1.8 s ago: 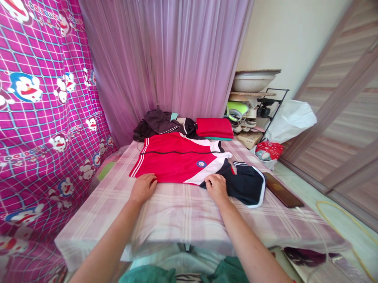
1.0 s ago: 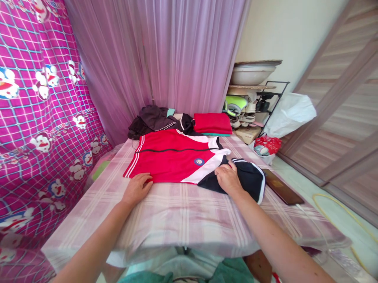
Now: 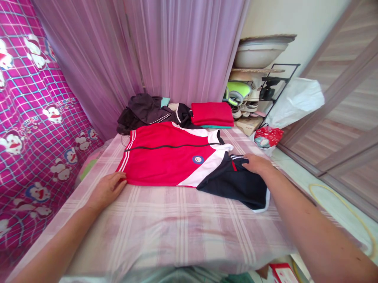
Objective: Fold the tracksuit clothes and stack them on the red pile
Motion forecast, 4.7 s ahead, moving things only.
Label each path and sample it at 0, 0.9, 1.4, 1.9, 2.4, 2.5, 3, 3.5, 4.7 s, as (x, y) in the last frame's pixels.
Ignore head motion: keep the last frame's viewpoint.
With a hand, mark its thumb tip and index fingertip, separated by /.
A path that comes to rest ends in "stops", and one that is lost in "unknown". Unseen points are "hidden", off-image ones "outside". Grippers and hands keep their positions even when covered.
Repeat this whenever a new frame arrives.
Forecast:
left hand: (126, 181)/(127, 180) (127, 184)/(128, 178) (127, 185)/(128, 178) (127, 185)/(128, 180) (127, 184)/(128, 178) (126, 184)/(128, 178) (124, 184)/(125, 181) (124, 183)/(125, 180) (163, 182)/(165, 174)
right hand: (242, 163)/(243, 158) (230, 167)/(236, 167) (235, 160)/(237, 163) (212, 155)/(214, 151) (216, 151)/(219, 148) (216, 151)/(219, 148) (246, 168)/(246, 162) (258, 158)/(260, 162) (225, 161)/(223, 158)

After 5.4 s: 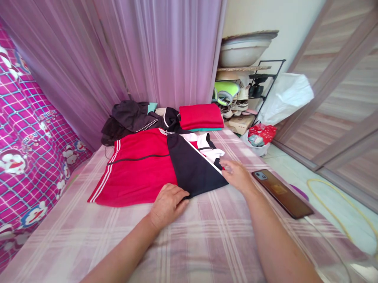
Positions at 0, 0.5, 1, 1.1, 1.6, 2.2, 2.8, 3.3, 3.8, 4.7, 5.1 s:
left hand: (188, 201)/(190, 197) (185, 199)/(189, 199) (176, 183)/(180, 185) (170, 169)/(173, 170) (169, 141)/(166, 139) (181, 146)/(182, 145) (187, 149)/(188, 145) (187, 144)/(185, 139) (188, 178)/(185, 165) (187, 174)/(184, 163) (204, 193)/(201, 180)
right hand: (221, 171)/(216, 165) (196, 168)/(195, 163) (203, 143)/(197, 142) (205, 143)/(199, 142) (204, 144)/(198, 141) (203, 144)/(197, 141) (204, 144)/(198, 141) (204, 144)/(199, 141) (198, 142)/(194, 141) (208, 174)/(204, 167) (214, 174)/(209, 167)

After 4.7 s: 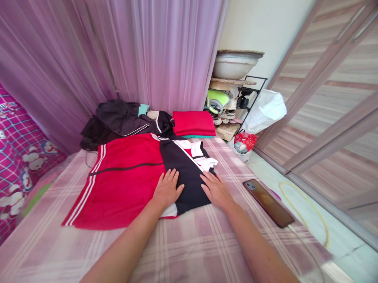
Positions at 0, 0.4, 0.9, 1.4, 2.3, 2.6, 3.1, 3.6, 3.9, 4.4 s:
left hand: (182, 184)/(178, 172) (200, 206)/(197, 190) (173, 216)/(177, 204) (177, 218)/(179, 210) (180, 215)/(178, 212) (173, 211)/(177, 206) (172, 212)/(174, 208) (167, 220)/(167, 219) (150, 218)/(151, 218) (148, 217)/(150, 217)
right hand: (203, 184)/(198, 176) (208, 183)/(203, 176) (209, 183)/(205, 177) (214, 180)/(213, 181) (216, 179)/(217, 180) (217, 180)/(219, 180) (187, 205)/(179, 196) (182, 219)/(185, 218) (181, 216)/(185, 219) (164, 194)/(160, 193)

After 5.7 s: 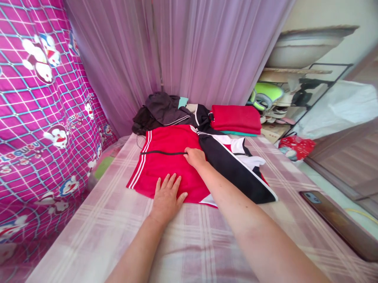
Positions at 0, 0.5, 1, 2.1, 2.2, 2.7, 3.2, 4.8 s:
left hand: (185, 192)/(182, 177) (185, 191)/(182, 177) (180, 186)/(181, 177) (178, 186)/(179, 176) (179, 186)/(179, 176) (178, 188)/(177, 177) (148, 193)/(146, 178) (136, 164)/(136, 167)
right hand: (185, 155)/(185, 152) (187, 164)/(186, 155) (195, 183)/(192, 173) (247, 177)/(243, 172) (247, 177)/(243, 173) (261, 184)/(257, 176) (265, 192)/(262, 184) (250, 161)/(255, 165)

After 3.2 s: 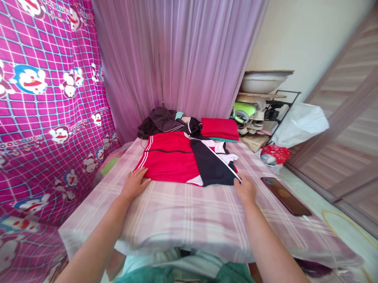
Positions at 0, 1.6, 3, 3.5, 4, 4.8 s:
left hand: (149, 178)/(148, 169) (140, 159)/(139, 162) (146, 156)/(140, 157) (155, 157)/(155, 153) (160, 161)/(157, 155) (175, 165)/(174, 159)
right hand: (237, 178)/(236, 174) (227, 158)/(233, 162) (220, 160)/(219, 155) (219, 161)/(219, 157) (211, 157)/(212, 150) (199, 165)/(200, 160)

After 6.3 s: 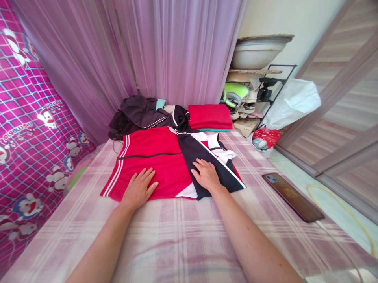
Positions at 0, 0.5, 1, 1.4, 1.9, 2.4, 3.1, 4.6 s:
red, white and navy tracksuit jacket: (178, 164) (178, 164) (178, 164) (178, 164) (178, 164) (178, 164) (178, 164) (178, 174)
right hand: (193, 170)/(192, 163) (193, 170)/(192, 163) (193, 170)/(192, 163) (194, 170)/(192, 164) (194, 170)/(193, 164) (193, 170)/(193, 164) (194, 169)/(192, 163) (252, 174)/(244, 171)

